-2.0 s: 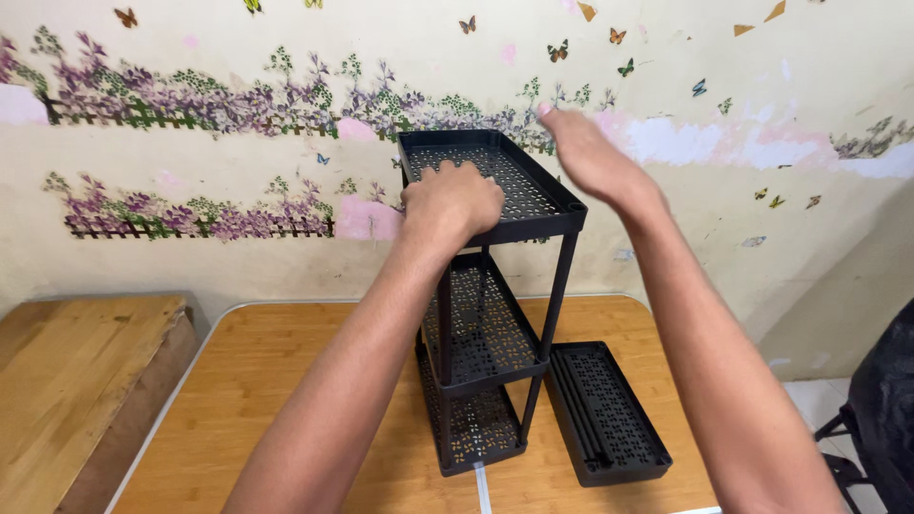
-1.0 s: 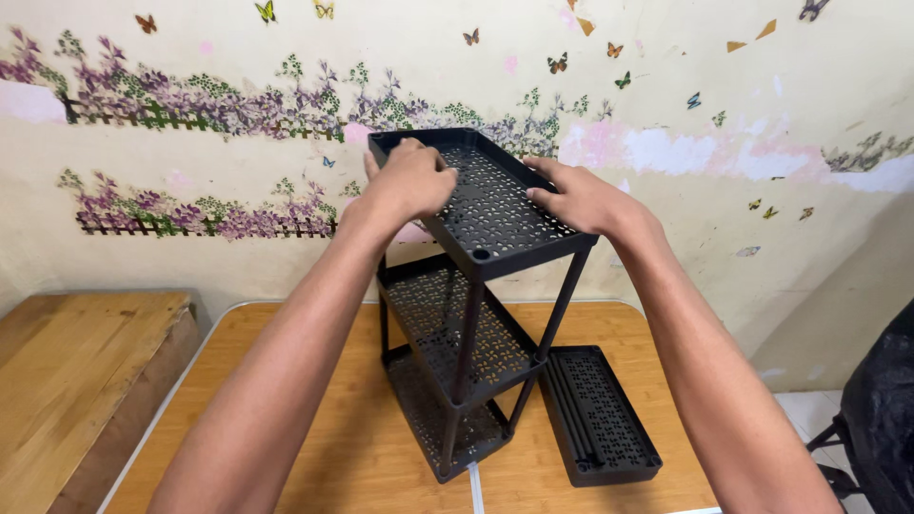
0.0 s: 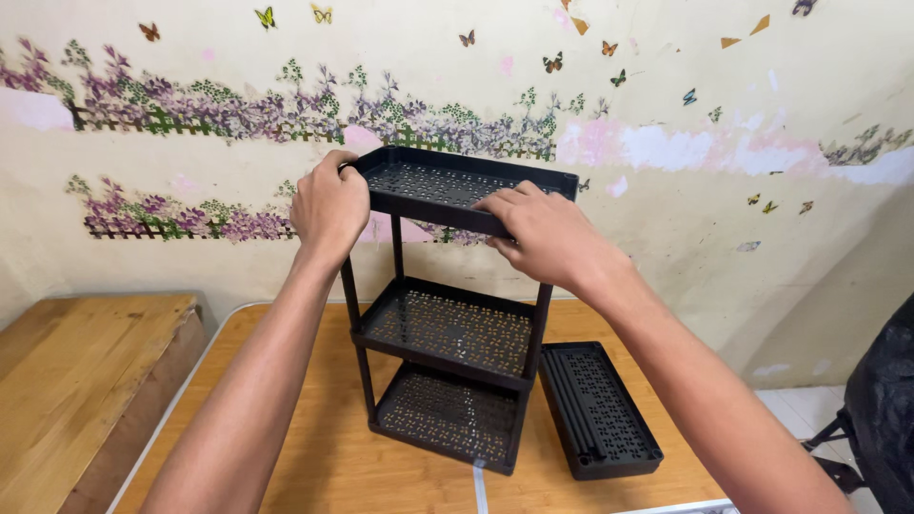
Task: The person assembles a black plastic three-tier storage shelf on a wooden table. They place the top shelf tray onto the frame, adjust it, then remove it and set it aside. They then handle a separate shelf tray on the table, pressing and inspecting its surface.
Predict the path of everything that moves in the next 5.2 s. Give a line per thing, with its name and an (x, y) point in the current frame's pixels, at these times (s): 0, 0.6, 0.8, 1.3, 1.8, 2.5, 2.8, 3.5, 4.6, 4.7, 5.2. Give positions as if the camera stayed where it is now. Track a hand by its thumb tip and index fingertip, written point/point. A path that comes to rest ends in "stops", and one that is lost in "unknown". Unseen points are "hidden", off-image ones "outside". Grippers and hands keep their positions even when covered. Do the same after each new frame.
black three-tier plastic shelf: (451, 317) (460, 309) (462, 309) (461, 303) (465, 302) (456, 306) (462, 307) (454, 313) (445, 308) (442, 312) (453, 314)
left hand: (342, 174)/(352, 158) (417, 191)/(405, 201) (409, 194)/(401, 200) (401, 191)/(400, 196) (414, 162)/(393, 144) (390, 112)/(371, 121) (419, 143)/(391, 154) (429, 187)/(415, 197) (408, 158)/(403, 152) (432, 175)/(418, 170) (438, 192)/(409, 165)
right hand: (494, 247)/(486, 211) (513, 203)/(523, 187) (517, 151)/(514, 152) (481, 198)/(499, 172) (486, 199)/(505, 175) (453, 206)/(469, 174) (459, 205)/(468, 177) (479, 152)/(474, 148) (489, 172)/(510, 182) (494, 170)/(511, 179) (525, 156)/(517, 166)

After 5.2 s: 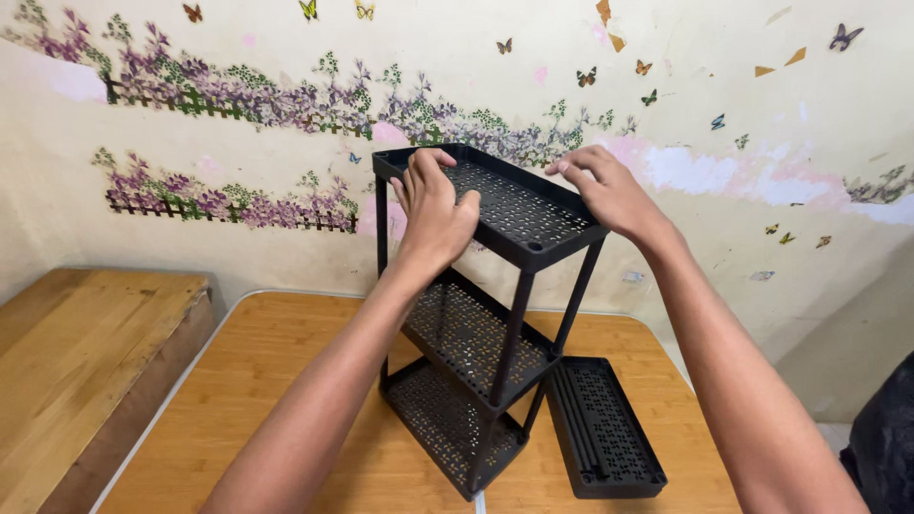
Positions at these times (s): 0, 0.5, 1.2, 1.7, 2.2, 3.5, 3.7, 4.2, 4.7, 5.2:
black three-tier plastic shelf: (474, 317) (465, 304) (455, 290) (453, 292) (460, 299) (464, 305) (473, 309) (473, 310) (468, 311) (466, 309)
left hand: (471, 194)/(443, 164) (424, 162)/(395, 159) (443, 179)/(432, 182) (428, 175)/(414, 180) (408, 180)/(412, 159) (428, 198)/(443, 181) (442, 189)/(444, 191) (447, 179)/(424, 187) (448, 117)/(422, 112) (434, 132)/(417, 143)
right hand: (561, 165)/(550, 174) (527, 158)/(498, 189) (565, 195)/(513, 203) (566, 198)/(511, 213) (561, 185)/(523, 188) (518, 222)/(529, 188) (526, 185)/(540, 176) (527, 191)/(527, 189) (510, 199)/(519, 185) (510, 192)/(514, 185)

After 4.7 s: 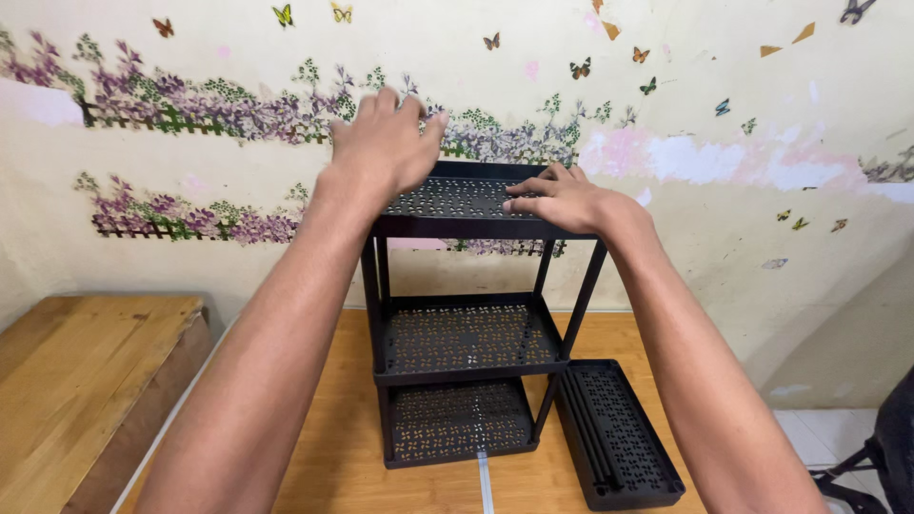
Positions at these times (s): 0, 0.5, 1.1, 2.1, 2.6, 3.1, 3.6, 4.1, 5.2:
left hand: (438, 121)/(411, 116) (424, 138)/(408, 149) (436, 175)/(400, 167) (415, 176)/(369, 113) (421, 185)/(378, 158) (415, 179)/(374, 163) (392, 62)/(384, 60) (410, 157)/(361, 133) (405, 181)/(379, 154)
right hand: (508, 204)/(517, 188) (507, 198)/(512, 188) (509, 181)/(518, 175) (526, 199)/(568, 171) (543, 193)/(568, 172) (519, 188)/(561, 173) (518, 195)/(563, 182) (517, 186)/(563, 180) (524, 196)/(561, 168)

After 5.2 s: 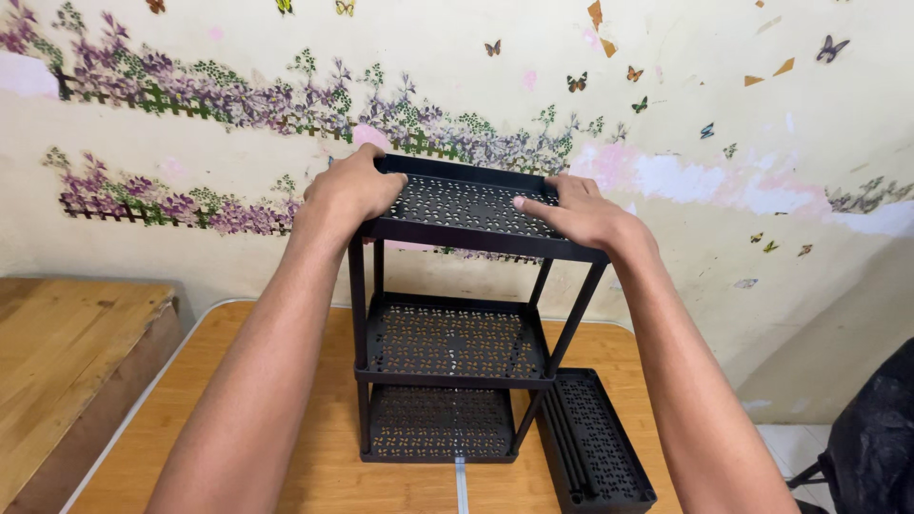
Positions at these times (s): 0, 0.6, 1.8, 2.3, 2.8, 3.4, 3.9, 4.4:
black three-tier plastic shelf: (456, 326) (456, 322) (466, 313) stops
left hand: (402, 183)/(376, 155) (388, 181)/(377, 151) (366, 222)/(381, 236) (374, 220)/(372, 233) (371, 220)/(384, 240) (366, 221)/(384, 255) (367, 223)/(376, 241) (373, 209)/(383, 236)
right hand: (519, 205)/(556, 178) (521, 192)/(542, 184) (452, 247)/(450, 197) (449, 243)/(450, 198) (468, 236)/(449, 199) (466, 238)/(448, 199) (465, 240)/(453, 197) (464, 237)/(462, 198)

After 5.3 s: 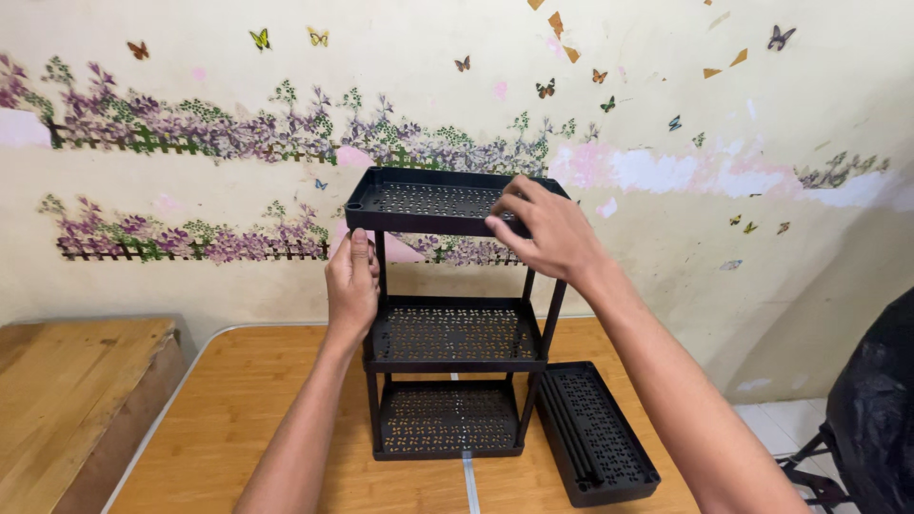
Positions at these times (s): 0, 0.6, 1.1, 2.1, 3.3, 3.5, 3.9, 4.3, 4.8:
left hand: (358, 233)/(374, 262) (424, 192)/(400, 179) (511, 207)/(476, 184) (507, 212)/(478, 197) (455, 181)/(466, 187) (484, 197)/(488, 201) (470, 200)/(483, 193) (440, 193)/(443, 192) (444, 198)/(444, 195)
right hand: (492, 222)/(505, 214) (521, 200)/(529, 203) (522, 211)/(531, 206) (528, 193)/(552, 183) (530, 203)/(526, 199) (542, 196)/(533, 210) (526, 186)/(544, 198) (523, 132)/(545, 138) (482, 161)/(514, 162)

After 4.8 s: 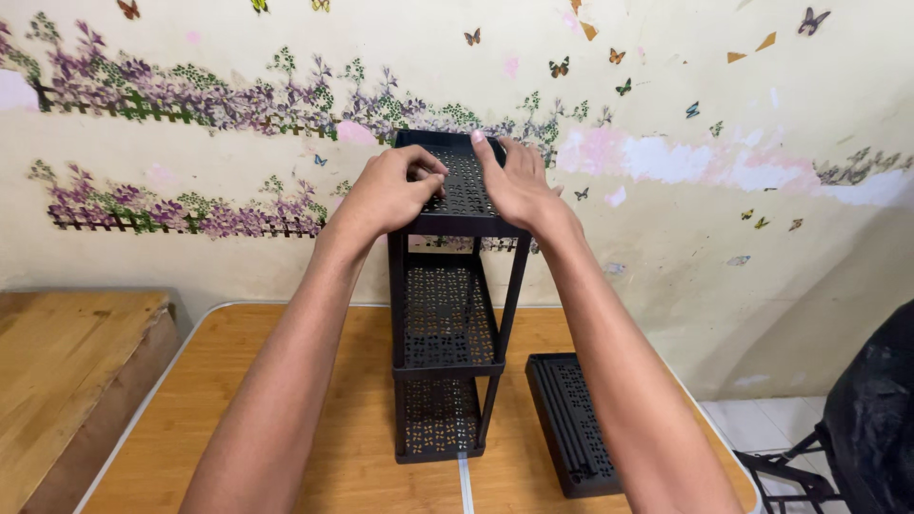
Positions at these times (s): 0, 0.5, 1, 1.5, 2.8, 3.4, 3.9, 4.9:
black three-tier plastic shelf: (447, 303) (441, 300) (437, 308) (437, 313) (436, 312) (428, 316) (438, 317) (436, 311)
left hand: (439, 177)/(440, 173) (417, 157)/(424, 168) (384, 175)/(405, 198) (402, 195)/(409, 181) (383, 241)/(357, 219) (442, 277)/(377, 184) (381, 264)/(331, 163) (360, 349)/(331, 328)
right hand: (481, 140)/(514, 143) (472, 139)/(482, 165) (460, 172)/(466, 183) (509, 177)/(496, 189) (490, 231)/(476, 204) (420, 219)/(417, 182) (484, 231)/(474, 192) (507, 363)/(526, 346)

